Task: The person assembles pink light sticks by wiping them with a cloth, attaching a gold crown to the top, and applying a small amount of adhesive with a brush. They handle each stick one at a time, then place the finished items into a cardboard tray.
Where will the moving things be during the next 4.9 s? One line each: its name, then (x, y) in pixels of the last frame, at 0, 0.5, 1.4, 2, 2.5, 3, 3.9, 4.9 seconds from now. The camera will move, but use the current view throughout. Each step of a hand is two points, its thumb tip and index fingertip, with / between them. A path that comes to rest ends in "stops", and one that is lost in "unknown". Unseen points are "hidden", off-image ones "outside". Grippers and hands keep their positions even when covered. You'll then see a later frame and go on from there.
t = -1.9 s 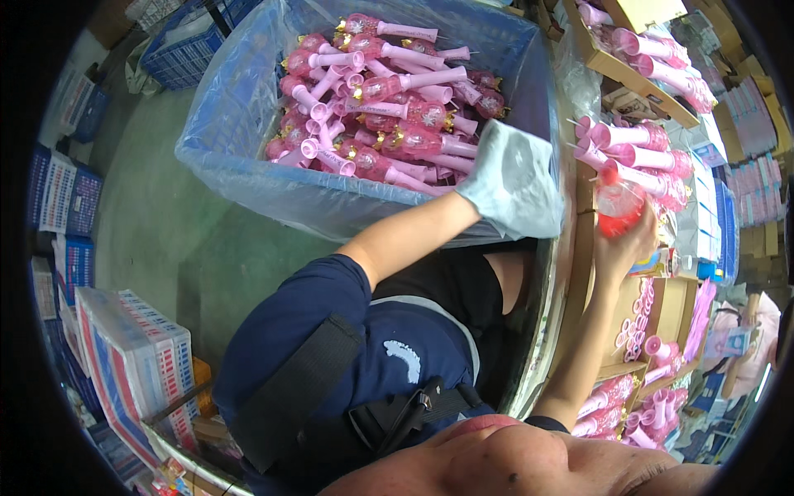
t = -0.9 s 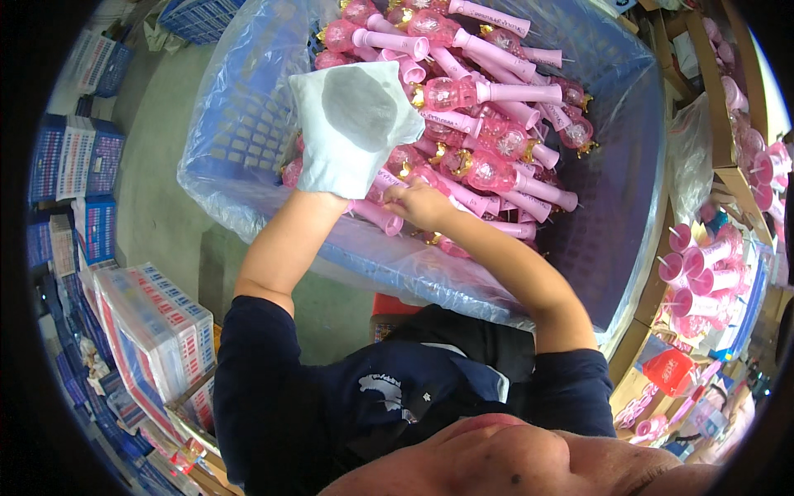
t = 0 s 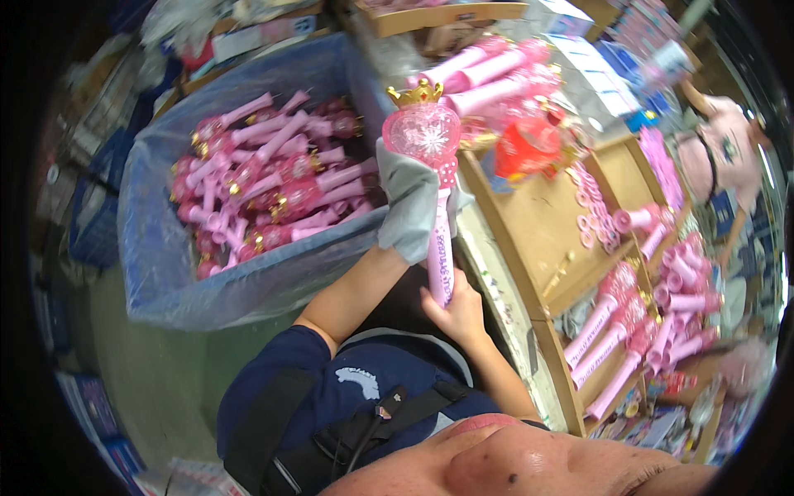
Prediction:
light grey cloth: (409, 201) (494, 244) (514, 278) (479, 317) (475, 293) (472, 298) (461, 291) (461, 294)
pink light stick with gold crown: (438, 186) (541, 240) (564, 280) (584, 277) (575, 273) (572, 266) (565, 266) (555, 265)
left hand: (448, 168)/(470, 186) (545, 265)/(536, 256) (546, 306)/(549, 294) (518, 273)/(525, 315) (497, 319)/(500, 314) (513, 311)/(509, 316) (498, 319)/(499, 312) (504, 311)/(493, 318)
right hand: (423, 294)/(437, 275) (480, 325)/(474, 306) (610, 235)/(613, 231) (641, 272)/(612, 223) (600, 269)/(584, 246) (584, 275)/(558, 252) (571, 277)/(575, 282) (606, 293)/(610, 295)

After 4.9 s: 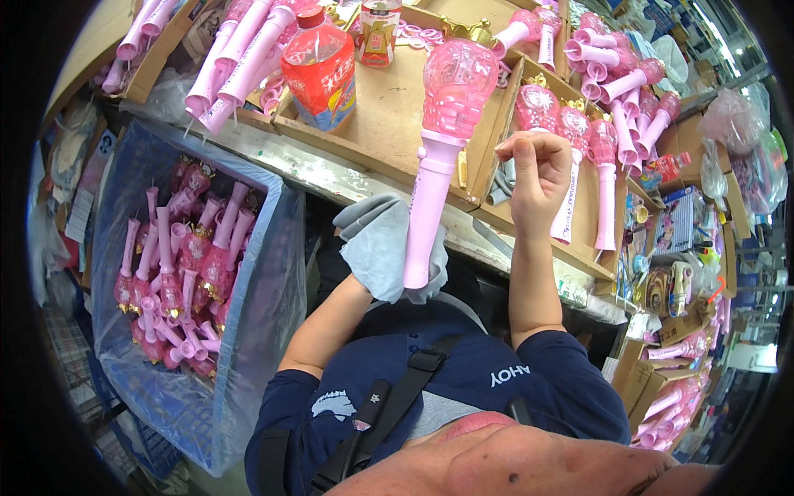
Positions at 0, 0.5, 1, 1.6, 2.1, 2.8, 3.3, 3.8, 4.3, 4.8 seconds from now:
light grey cloth: (378, 246) (376, 242) (378, 244) (369, 237) (341, 249) (375, 259) (386, 241) (329, 232) (309, 233) (324, 239)
pink light stick with gold crown: (440, 151) (440, 151) (441, 153) (438, 151) (388, 156) (439, 180) (443, 135) (386, 197) (390, 232) (383, 233)
left hand: (431, 229)/(429, 240) (436, 250)/(432, 239) (429, 230)/(438, 243) (408, 213)/(429, 260) (350, 208)/(379, 230) (402, 213)/(425, 216) (409, 236)/(406, 227) (328, 177)/(351, 143) (311, 180)/(337, 154) (304, 173)/(341, 153)
right hand: (517, 145)/(524, 143) (462, 159)/(467, 145) (494, 160)/(498, 154) (522, 375)/(524, 378) (530, 361)/(542, 355) (432, 164)/(433, 137) (424, 142)/(422, 129) (396, 236)/(409, 206) (403, 254)/(411, 231) (400, 256)/(408, 243)

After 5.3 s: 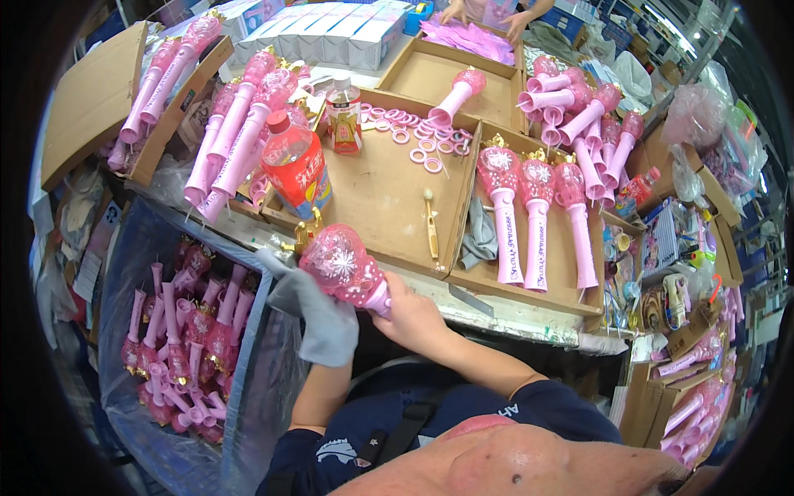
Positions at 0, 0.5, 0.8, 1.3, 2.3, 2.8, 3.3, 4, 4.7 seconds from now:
light grey cloth: (318, 316) (312, 303) (301, 312) (295, 293) (308, 294) (310, 307) (295, 284) (318, 292) (320, 292)
pink light stick with gold crown: (372, 291) (361, 297) (359, 298) (366, 309) (379, 314) (386, 308) (413, 316) (428, 314) (419, 304)
left hand: (298, 267)/(282, 249) (275, 271)/(284, 248) (301, 252)/(301, 234) (272, 245)/(317, 225) (293, 245)/(342, 220) (300, 253)/(328, 233) (313, 248)/(340, 215) (310, 239)/(362, 232) (305, 244)/(368, 217)
right hand: (373, 316)/(384, 277) (374, 323)/(382, 280) (375, 322)/(381, 281) (366, 337)/(365, 292) (409, 337)/(382, 337) (386, 339)/(396, 302) (417, 341)/(429, 309) (443, 331)/(422, 327) (410, 331)/(417, 300)

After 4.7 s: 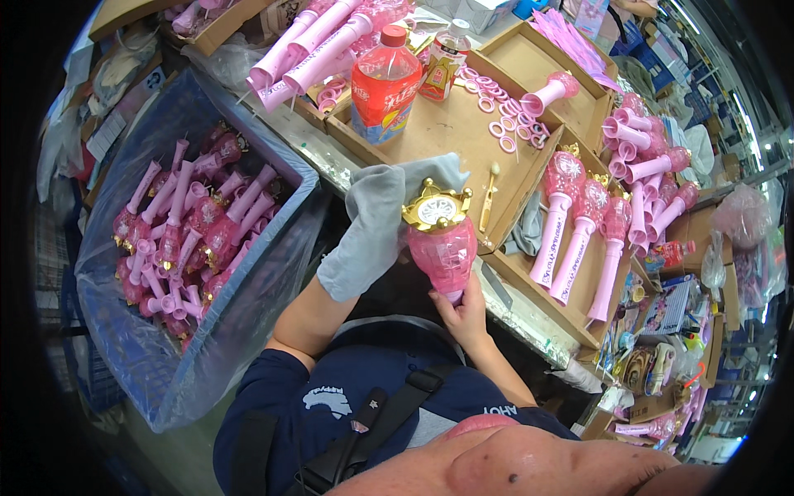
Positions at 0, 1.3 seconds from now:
light grey cloth: (375, 221) (349, 242)
pink light stick with gold crown: (448, 270) (409, 273)
left hand: (387, 165)/(449, 165) (361, 192)/(379, 207)
right hand: (429, 293)/(448, 265) (405, 310)/(422, 260)

